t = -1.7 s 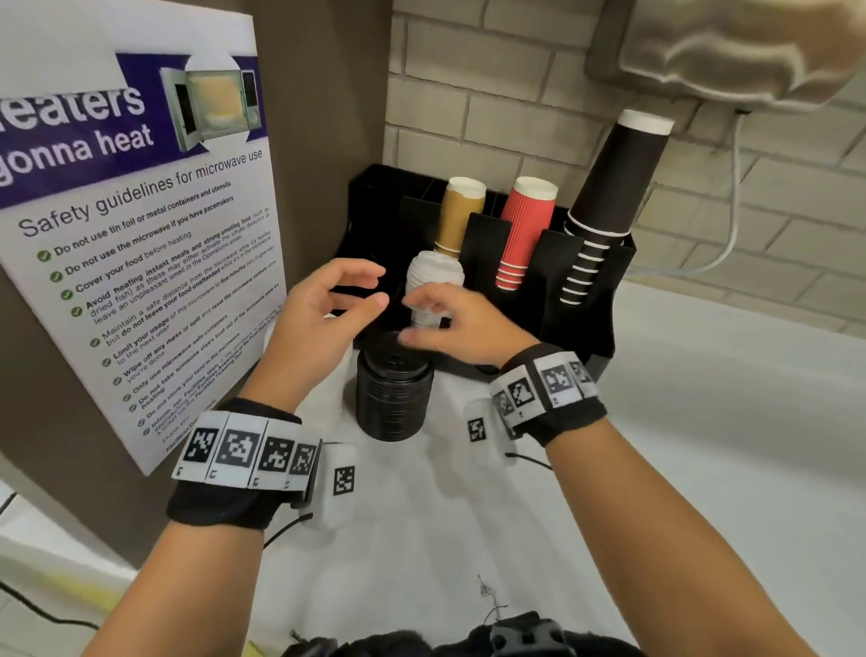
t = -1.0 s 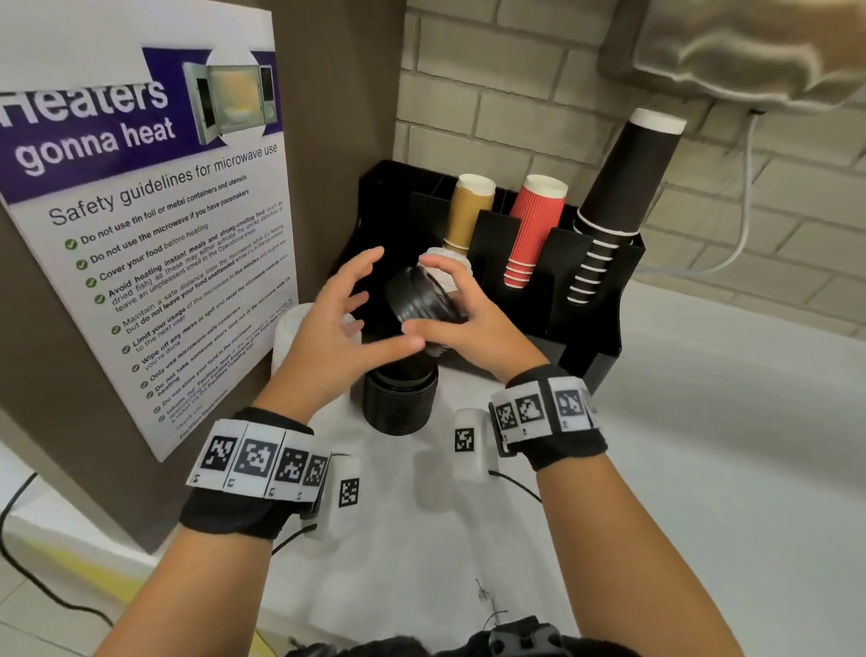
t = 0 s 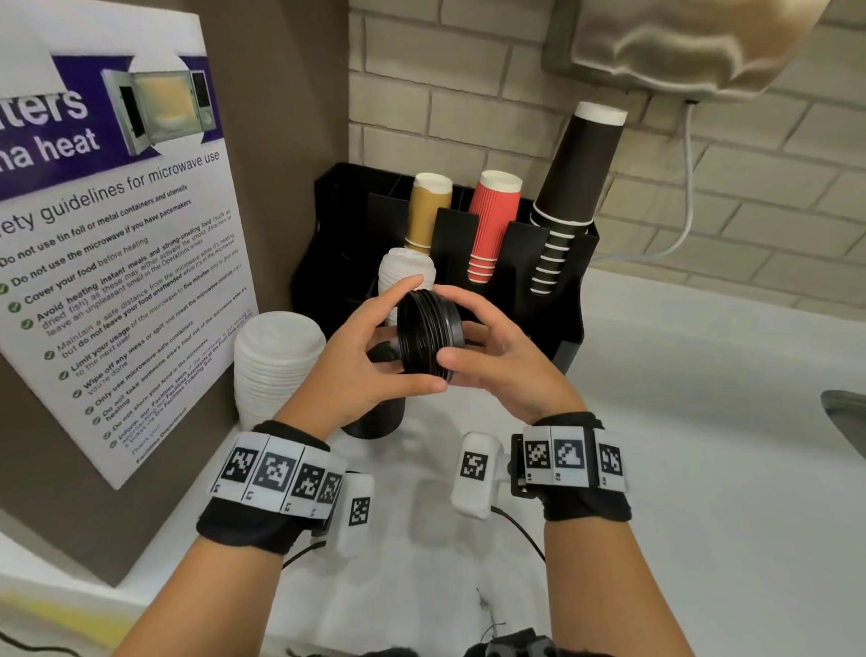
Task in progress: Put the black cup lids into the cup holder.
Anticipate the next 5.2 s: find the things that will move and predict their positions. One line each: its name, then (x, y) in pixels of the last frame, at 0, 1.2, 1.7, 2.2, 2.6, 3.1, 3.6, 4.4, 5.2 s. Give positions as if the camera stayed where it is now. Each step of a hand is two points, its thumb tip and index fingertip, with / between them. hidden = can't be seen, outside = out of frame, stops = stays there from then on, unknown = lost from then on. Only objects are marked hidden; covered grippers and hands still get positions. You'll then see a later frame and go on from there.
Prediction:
bunch of black cup lids: (429, 335) (464, 340) (461, 344) (460, 330) hidden hidden hidden hidden hidden
bunch of black cup lids: (366, 369) (366, 369) (366, 369) (355, 367) (371, 321) (415, 323) (426, 323) (467, 307) (461, 311)
left hand: (441, 384)/(422, 276) (349, 313)/(347, 283) (350, 315)/(350, 287) (340, 314)/(340, 287) (356, 323)/(338, 274) (425, 376)/(412, 276) (438, 378)/(419, 271) (362, 313)/(363, 282) (348, 308)/(350, 280)
right hand: (435, 356)/(434, 289) (461, 359)/(449, 309) (469, 364)/(457, 320) (350, 410)/(342, 340) (359, 353)/(361, 297) (428, 333)/(418, 284) (423, 350)/(427, 283) (466, 334)/(458, 284) (411, 299)/(401, 286)

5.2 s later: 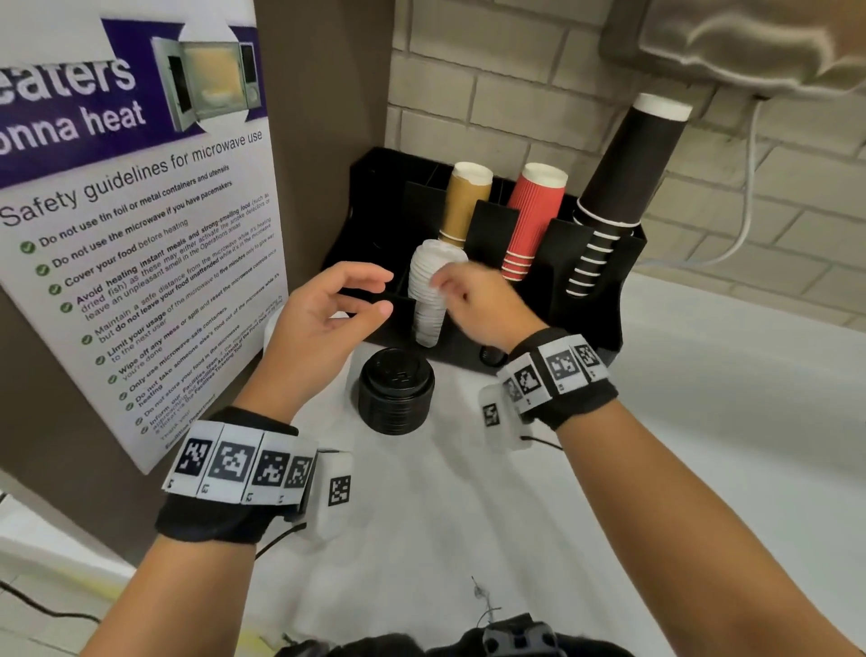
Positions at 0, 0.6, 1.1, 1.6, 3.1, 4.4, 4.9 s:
bunch of black cup lids: (396, 373) (405, 334) (466, 326) (479, 323) (499, 312) (499, 329) (512, 313)
left hand: (386, 303)/(390, 274) (383, 312)/(380, 274) (475, 386)/(461, 272) (485, 382)/(467, 263) (395, 317)/(398, 286) (395, 314)/(398, 282) (387, 319)/(392, 288)
right hand: (446, 296)/(435, 281) (387, 370)/(393, 307) (463, 347)/(459, 287) (457, 346)/(465, 282) (496, 337)/(505, 314) (499, 350)/(499, 304) (385, 424)/(370, 352)

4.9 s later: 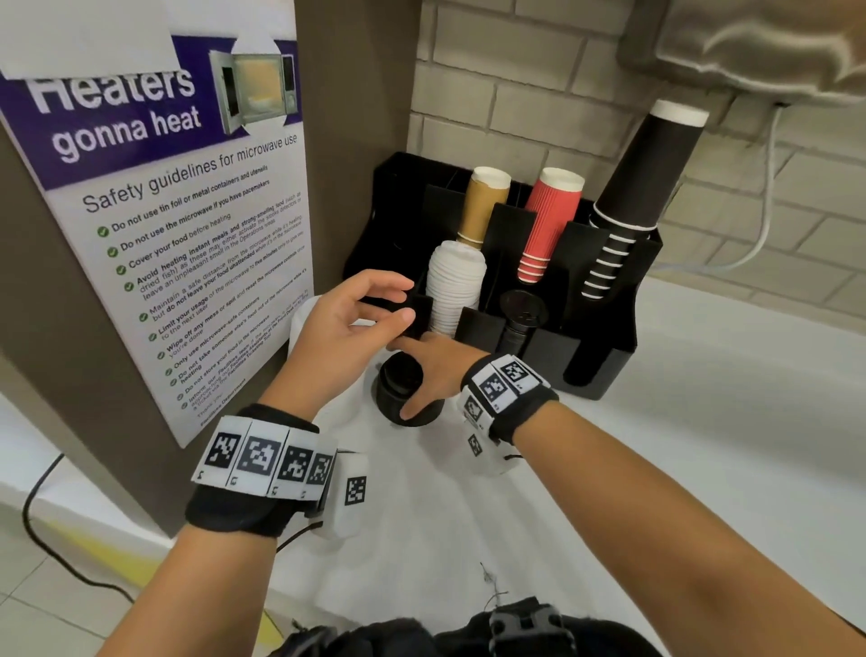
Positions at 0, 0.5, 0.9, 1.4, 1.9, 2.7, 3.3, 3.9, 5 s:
bunch of black cup lids: (399, 377) (446, 314) (487, 327) (560, 257) (520, 298) (535, 300) (535, 300) (535, 300) hidden
bunch of black cup lids: hidden (417, 384) (417, 384) (417, 384) (417, 384) (417, 384) (434, 339) (496, 325) (524, 294)
left hand: (408, 311)/(413, 281) (455, 358)/(430, 257) (488, 384)/(473, 274) (442, 316)/(428, 263) (415, 308)/(416, 274) (416, 313)/(420, 284) (411, 322)/(407, 283) (495, 382)/(474, 276) (422, 321)/(425, 286)
right hand: (401, 416)/(388, 347) (432, 337)/(433, 277) (473, 352)/(474, 287) (525, 288)/(556, 233) (514, 334)/(509, 279) (418, 367)/(412, 332) (419, 371)/(409, 313) (479, 358)/(478, 290) (514, 327)/(512, 270)

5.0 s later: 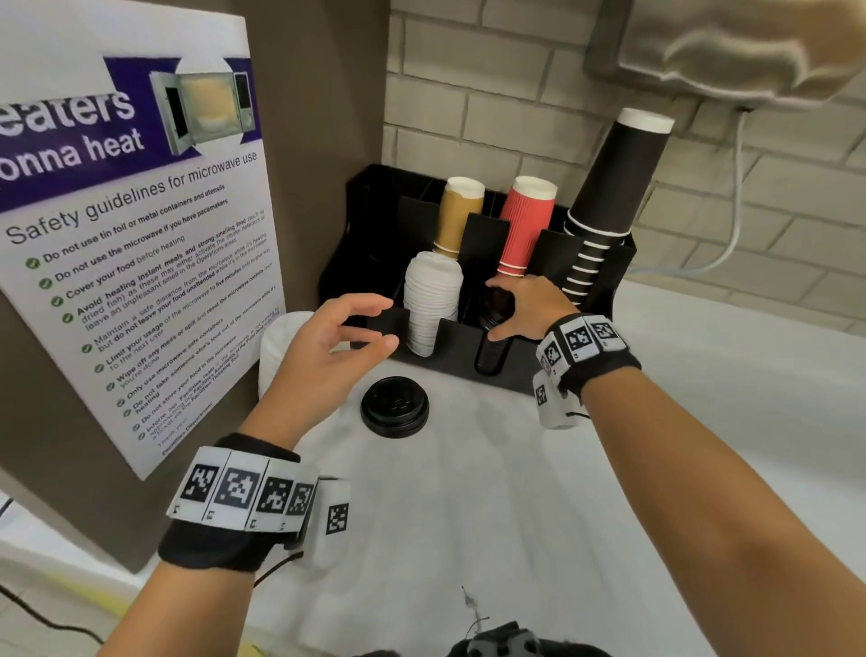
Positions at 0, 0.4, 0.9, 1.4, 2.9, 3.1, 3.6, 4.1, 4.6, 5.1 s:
bunch of black cup lids: (394, 406) (394, 406) (385, 415) (423, 338) (501, 296) (498, 295) (494, 295) (510, 301) stops
stack of white cup lids: (279, 350) (279, 350) (279, 350) (279, 350) (279, 350) (279, 350) (279, 350) (304, 363) (479, 385) (477, 407)
bunch of white cup lids: hidden hidden hidden hidden hidden hidden hidden (304, 339) (479, 357) (486, 355)
left hand: (392, 337)/(393, 301) (389, 336)/(390, 304) (392, 336)/(395, 302) (446, 395)/(420, 289) (391, 329)/(392, 298) (388, 326)/(392, 298) (358, 332)/(360, 285) (339, 369)/(325, 315) (482, 400)/(488, 344) (441, 358)/(430, 312)
right hand: (492, 337)/(489, 280) (490, 336)/(493, 299) (397, 451)/(362, 400) (414, 367)/(410, 299) (493, 328)/(498, 271) (492, 329)/(503, 272) (480, 330)/(493, 266) (340, 395)/(346, 317) (473, 405)/(497, 327) (469, 389)/(485, 311)

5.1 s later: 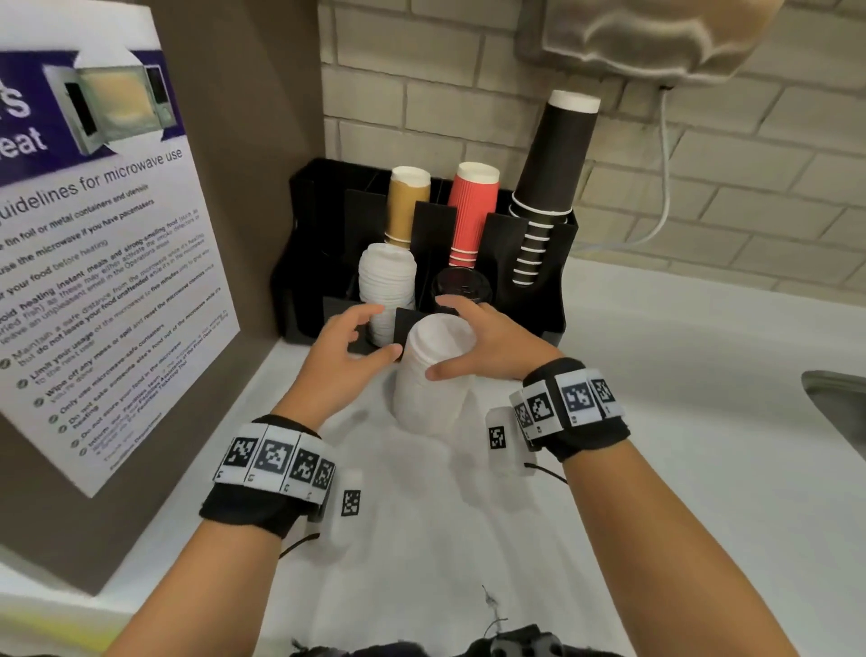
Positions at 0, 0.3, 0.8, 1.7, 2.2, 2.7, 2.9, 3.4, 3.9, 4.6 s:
bunch of white cup lids: (440, 339) (431, 336) (430, 295) (520, 302) (514, 355) (515, 350) (516, 348) (517, 342) hidden hidden
bunch of white cup lids: hidden hidden hidden (433, 339) (433, 339) (433, 339) (420, 338) (422, 351) (428, 320) (442, 323)
left hand: (397, 346)/(382, 302) (386, 354)/(375, 315) (452, 351)/(400, 250) (366, 306)/(358, 268) (368, 306)/(367, 278) (368, 311)/(367, 284) (364, 316)/(364, 287) (367, 316)/(368, 289) (392, 333)/(379, 286) (465, 371)/(440, 280)
right hand: (427, 373)/(438, 296) (416, 373)/(425, 301) (410, 315)/(406, 252) (518, 339)/(522, 281) (513, 370)/(512, 330) (398, 365)/(403, 310) (404, 366)/(402, 308) (411, 392)/(404, 328) (417, 343)/(419, 288) (446, 321)/(443, 274)

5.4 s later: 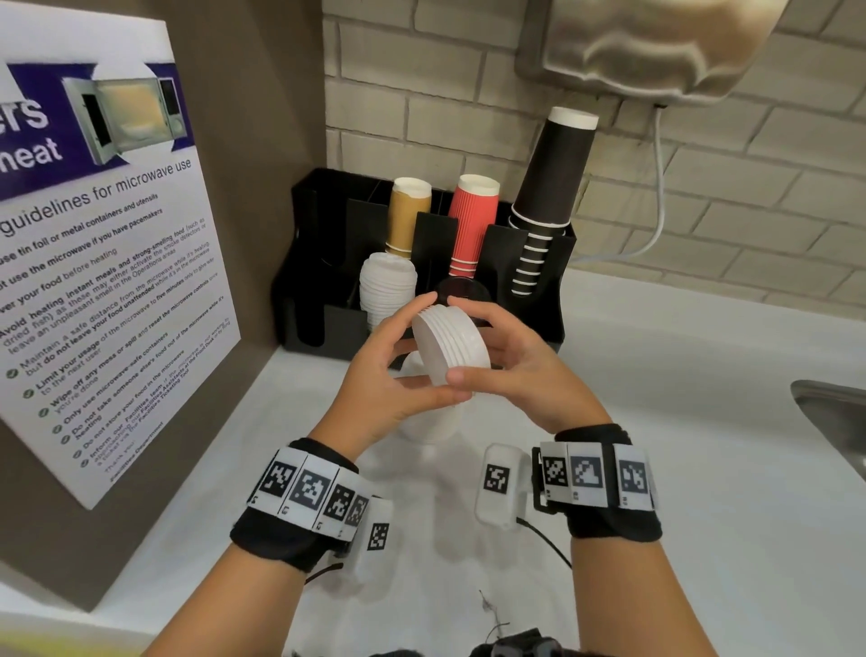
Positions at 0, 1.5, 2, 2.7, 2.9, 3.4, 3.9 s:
bunch of white cup lids: (451, 345) (514, 354) (517, 342) stops
bunch of white cup lids: hidden (439, 368) (430, 366) (427, 337) (440, 351) (457, 363) (543, 291)
left hand: (470, 391)/(435, 295) (382, 344)/(385, 317) (371, 346)/(373, 322) (453, 396)/(407, 290) (459, 400)/(429, 300) (470, 417)/(446, 301) (404, 353)/(381, 285)
right hand: (446, 373)/(447, 303) (508, 372)/(504, 332) (414, 389)/(422, 335) (411, 363)/(421, 294) (432, 365)/(430, 305) (444, 388)/(448, 315) (521, 299)/(555, 253)

